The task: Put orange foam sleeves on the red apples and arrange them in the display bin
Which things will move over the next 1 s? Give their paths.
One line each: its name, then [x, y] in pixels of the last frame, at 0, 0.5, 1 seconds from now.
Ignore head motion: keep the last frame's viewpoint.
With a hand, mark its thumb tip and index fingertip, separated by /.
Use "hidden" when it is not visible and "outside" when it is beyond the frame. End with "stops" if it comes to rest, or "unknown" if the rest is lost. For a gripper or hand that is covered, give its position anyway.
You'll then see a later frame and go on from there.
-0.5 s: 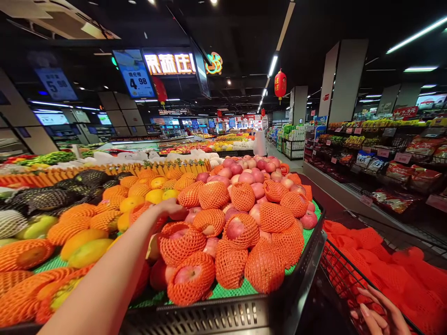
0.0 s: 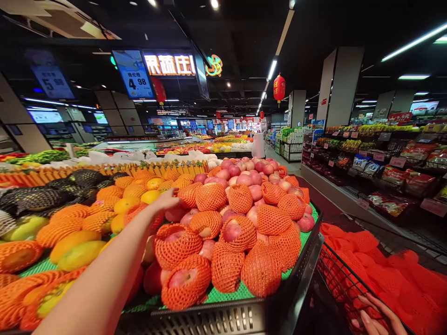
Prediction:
left hand: [192, 191]/[189, 189] [237, 208]/[224, 214] [247, 236]/[231, 228]

